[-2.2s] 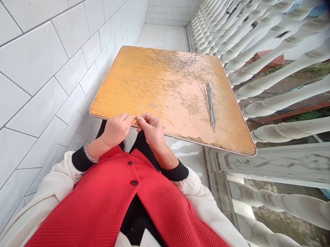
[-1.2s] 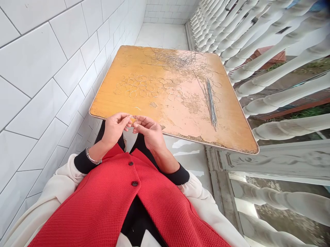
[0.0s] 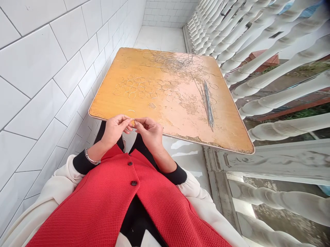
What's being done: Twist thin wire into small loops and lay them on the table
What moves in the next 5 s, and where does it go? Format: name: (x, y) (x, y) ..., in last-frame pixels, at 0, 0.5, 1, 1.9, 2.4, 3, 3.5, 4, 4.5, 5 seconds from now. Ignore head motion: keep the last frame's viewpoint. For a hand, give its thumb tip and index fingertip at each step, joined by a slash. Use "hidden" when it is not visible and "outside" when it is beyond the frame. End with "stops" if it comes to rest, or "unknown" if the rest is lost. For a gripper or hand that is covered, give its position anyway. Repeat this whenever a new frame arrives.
thin silver wire with loops: (131, 117) (133, 118) (134, 119) (134, 115) (136, 115) (139, 116) (138, 120) (138, 118) (138, 119) (137, 121)
left hand: (134, 118)/(131, 123) (135, 116)/(130, 122) (135, 114)/(130, 121) (135, 118)/(131, 122) (136, 119)/(133, 123) (136, 123)/(134, 126) (135, 122)/(131, 124) (133, 122)/(130, 118) (133, 126)/(130, 128) (129, 124)/(129, 128)
right hand: (134, 122)/(133, 122) (137, 122)/(132, 120) (135, 119)/(135, 115) (135, 119)/(135, 119) (134, 118)/(135, 122) (137, 117)/(138, 123) (137, 119)/(137, 124) (136, 121)/(136, 126) (135, 120)/(137, 127) (134, 122)/(134, 127)

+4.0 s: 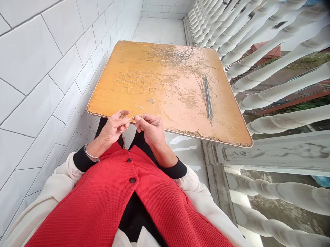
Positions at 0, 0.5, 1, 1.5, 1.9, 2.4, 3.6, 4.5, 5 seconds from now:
thin silver wire with loops: (137, 114) (137, 115) (136, 117) (135, 116) (131, 112) (130, 114) (131, 118) (135, 124) (136, 118)
left hand: (132, 118)/(129, 114) (132, 122)/(129, 124) (128, 120)/(128, 124) (134, 119)/(133, 120) (130, 113)/(128, 116) (133, 115)/(130, 120) (136, 116)/(133, 125) (137, 118)/(131, 128) (138, 119)/(136, 123)
right hand: (135, 117)/(135, 122) (134, 116)/(136, 123) (133, 118)/(133, 123) (131, 118)/(135, 124) (136, 120)/(132, 119) (137, 119)/(134, 114) (136, 120)/(131, 121) (135, 112)/(134, 116) (136, 110)/(133, 113)

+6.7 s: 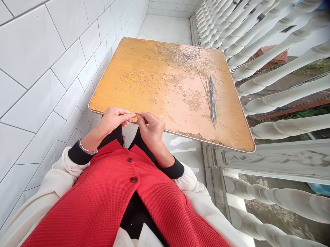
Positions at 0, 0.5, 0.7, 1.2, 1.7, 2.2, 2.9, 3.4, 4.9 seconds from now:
left hand: (137, 115)/(134, 119) (137, 120)/(137, 118) (135, 112)/(133, 116) (135, 107)/(132, 116) (136, 113)/(134, 116) (136, 111)/(134, 115) (138, 114)/(135, 118) (137, 113)/(132, 116) (133, 111)/(129, 117)
right hand: (139, 115)/(133, 117) (138, 114)/(133, 115) (140, 114)/(135, 114) (141, 113)/(136, 114) (138, 114)/(134, 113) (139, 118)/(135, 110) (139, 116)/(133, 114) (141, 113)/(136, 116) (135, 122)/(130, 114)

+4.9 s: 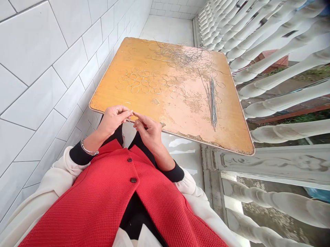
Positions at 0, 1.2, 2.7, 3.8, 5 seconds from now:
thin silver wire with loops: (131, 114) (133, 117) (140, 116) stops
left hand: (135, 112)/(130, 118) (138, 114)/(131, 121) (138, 120)/(138, 123) (140, 119)/(139, 121) (140, 117)/(138, 121)
right hand: (136, 122)/(131, 114) (135, 123)/(133, 122) (143, 111)/(139, 110) (141, 109)/(141, 114) (144, 109)/(140, 115)

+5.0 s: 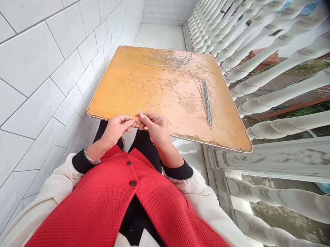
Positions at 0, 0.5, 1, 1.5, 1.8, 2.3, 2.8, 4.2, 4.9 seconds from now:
thin silver wire with loops: (137, 118) (136, 117) (135, 118) (131, 114) (131, 115) (130, 115) (132, 116) (139, 118) (138, 117)
right hand: (139, 113)/(135, 118) (139, 112)/(134, 116) (137, 111)/(135, 118) (135, 120)/(135, 125) (135, 120)/(134, 123) (135, 120)/(132, 122) (136, 119)/(133, 120) stops

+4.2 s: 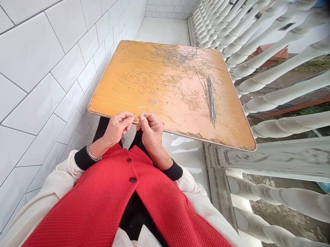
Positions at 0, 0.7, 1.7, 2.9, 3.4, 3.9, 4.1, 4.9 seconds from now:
thin silver wire with loops: (140, 115) (140, 114) (134, 115) (134, 116) (132, 115) (131, 114) (132, 114) (129, 113)
right hand: (140, 115)/(138, 120) (139, 115)/(140, 120) (139, 114)/(137, 114) (134, 118)/(132, 119) (137, 120)/(133, 118) (135, 120)/(133, 120) (135, 119)/(132, 121) (129, 123)/(131, 129)

